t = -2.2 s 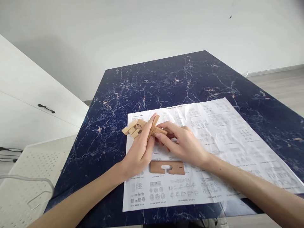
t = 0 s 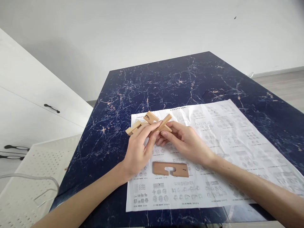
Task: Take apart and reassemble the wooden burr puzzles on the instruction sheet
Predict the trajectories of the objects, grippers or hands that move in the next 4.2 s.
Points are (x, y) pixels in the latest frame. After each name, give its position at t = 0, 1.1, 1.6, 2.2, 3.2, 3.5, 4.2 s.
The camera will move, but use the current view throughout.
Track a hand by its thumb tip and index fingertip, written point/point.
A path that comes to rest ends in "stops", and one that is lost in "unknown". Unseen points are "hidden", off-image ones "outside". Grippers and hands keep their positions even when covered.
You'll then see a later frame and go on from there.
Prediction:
flat slotted wooden plank marked 3: (158, 123) (159, 122) (156, 124) (159, 126) (159, 128) (160, 131) (163, 145)
flat wooden plank with rounded edges: (163, 124) (164, 123) (159, 124) (163, 126) (162, 128) (162, 132) (159, 148)
flat slotted wooden plank marked 1: (170, 169) (170, 169) (170, 169) (170, 167) (190, 124) (193, 108) (176, 136)
left hand: (156, 133)/(163, 124) (149, 126)/(151, 122) (145, 120)/(149, 132) (148, 122)/(150, 133) (147, 123)/(152, 130) (148, 123)/(150, 134) (152, 126)/(149, 141)
right hand: (162, 132)/(158, 133) (166, 126)/(163, 129) (160, 139)/(165, 141) (163, 170)/(165, 165) (190, 119)/(195, 138) (196, 108)/(193, 124) (180, 119)/(174, 133)

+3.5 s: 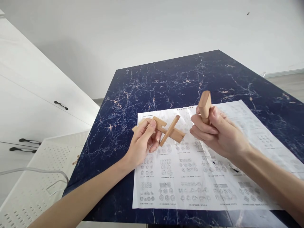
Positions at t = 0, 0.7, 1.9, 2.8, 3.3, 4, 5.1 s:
flat slotted wooden plank marked 3: (168, 130) (171, 144) (174, 140) (177, 143) (179, 143) (179, 132) (192, 97)
flat wooden plank with rounded edges: (170, 130) (167, 147) (181, 138) (182, 138) (180, 136) (179, 126) (193, 97)
flat slotted wooden plank marked 1: (205, 106) (186, 134) (171, 147) (174, 148) (172, 146) (171, 133) (191, 99)
left hand: (157, 121)/(157, 132) (161, 124)/(156, 139) (162, 126)/(162, 136) (163, 128)/(163, 144) (164, 128)/(166, 144) (165, 134)/(173, 127) (173, 138)/(174, 136)
right hand: (208, 107)/(203, 123) (190, 117)/(183, 131) (176, 128)/(169, 132) (176, 129)/(170, 132) (176, 128)/(170, 132) (180, 119)/(174, 126) (200, 96)/(200, 101)

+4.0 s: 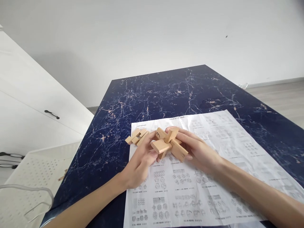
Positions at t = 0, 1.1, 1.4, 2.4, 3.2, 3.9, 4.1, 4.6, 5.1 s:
flat slotted wooden plank marked 3: (171, 144) (182, 110) (208, 101) (222, 104) stops
flat wooden plank with rounded edges: (171, 138) (183, 110) (210, 100) (223, 103) stops
flat slotted wooden plank marked 1: (164, 145) (181, 112) (206, 101) (222, 104) stops
pale notched wooden bar: (132, 136) (132, 136) (132, 136) (132, 136) (135, 130) (138, 130) (146, 131) (162, 134) (154, 139)
pale notched wooden bar marked 1: (139, 136) (139, 136) (139, 136) (139, 136) (139, 133) (143, 133) (150, 134) (165, 138) (160, 140)
pale notched wooden bar marked 3: (143, 139) (143, 139) (143, 139) (143, 139) (144, 137) (147, 138) (154, 139) (169, 142) (166, 144)
left hand: (158, 146)/(166, 138) (166, 150)/(168, 147) (165, 151)/(168, 148) (165, 152)/(170, 154) (146, 135)/(141, 122) (150, 136)/(144, 124) (157, 138)/(151, 127) (169, 142)/(167, 129) (159, 155)/(156, 134)
right hand: (172, 131)/(167, 138) (190, 109)/(191, 113) (214, 98)/(219, 101) (201, 102)/(200, 109) (173, 127)/(175, 133) (172, 129)/(174, 135) (172, 127)/(175, 134) (175, 124)/(176, 131) (173, 128)/(176, 135)

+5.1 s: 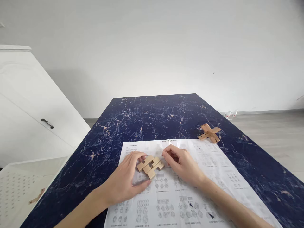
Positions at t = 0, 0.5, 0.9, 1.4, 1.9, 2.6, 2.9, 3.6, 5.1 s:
pale notched wooden bar: (144, 163) (145, 167) (144, 160) (140, 157) (139, 158) stops
pale notched wooden bar marked 1: (151, 165) (152, 167) (152, 168) (152, 168) (152, 168) (151, 167) (152, 170) (147, 172) (157, 175)
pale notched wooden bar marked 3: (156, 170) (157, 173) (157, 173) (159, 174) (162, 157) (162, 156) (162, 154) (165, 161) (169, 159)
left hand: (148, 181)/(148, 158) (144, 177)/(147, 161) (141, 163)/(142, 151) (134, 150)/(140, 152) (139, 158)/(139, 157) (148, 170)/(146, 167) (150, 175)/(148, 170) (148, 175)/(144, 176) (158, 185)/(163, 183)
right hand: (164, 154)/(166, 161) (162, 166)/(161, 164) (162, 172)/(160, 166) (161, 177)/(164, 171) (164, 160)/(168, 157) (163, 158)/(168, 157) (164, 157)/(169, 156) (167, 165)/(163, 164) (173, 164)/(163, 162)

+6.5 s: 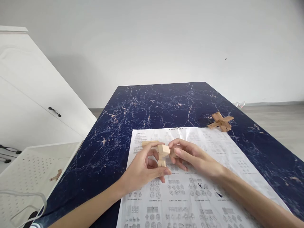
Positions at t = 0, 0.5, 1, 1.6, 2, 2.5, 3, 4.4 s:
pale notched wooden bar marked 1: (162, 158) (162, 160) (166, 163) (166, 162) (164, 164) (164, 168) (162, 169) (167, 165)
pale notched wooden bar marked 3: (168, 151) (165, 158) (166, 161) (166, 159) (165, 160) (165, 163) (165, 161) (167, 158)
left hand: (173, 171)/(165, 147) (174, 176)/(166, 151) (178, 181)/(170, 153) (168, 161)/(169, 152) (167, 161)/(168, 155) (166, 161)/(168, 160) (166, 160)/(167, 160) (177, 188)/(171, 157)
right hand: (174, 149)/(169, 152) (171, 159)/(171, 159) (170, 163)/(175, 162) (169, 164)/(172, 161) (169, 160)/(170, 164) (168, 161)/(170, 167) (168, 159)/(172, 169) (171, 159)/(182, 170)

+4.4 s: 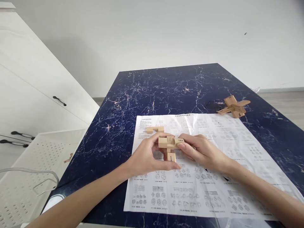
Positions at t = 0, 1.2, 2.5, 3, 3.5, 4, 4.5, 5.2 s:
pale notched wooden bar: (155, 130) (155, 130) (155, 130) (155, 130) (155, 130) (155, 130) (168, 130) (171, 135)
pale notched wooden bar marked 1: (171, 149) (170, 150) (172, 151) (170, 153) (171, 147) (153, 128) (156, 130) (161, 132)
pale notched wooden bar marked 3: (171, 142) (171, 146) (171, 144) (169, 146) (170, 141) (151, 124) (156, 128) (158, 128)
left hand: (182, 171)/(176, 141) (183, 171)/(179, 147) (171, 145)/(175, 137) (169, 144)/(174, 142) (180, 165)/(176, 138) (163, 135)/(156, 122) (162, 133)/(162, 126) (171, 144)/(162, 123)
right hand: (176, 143)/(187, 154) (179, 150)/(183, 154) (176, 142)/(190, 157) (174, 144)/(189, 162) (178, 137)/(189, 159) (179, 132)/(186, 149) (174, 139)/(175, 136) (174, 138)/(170, 133)

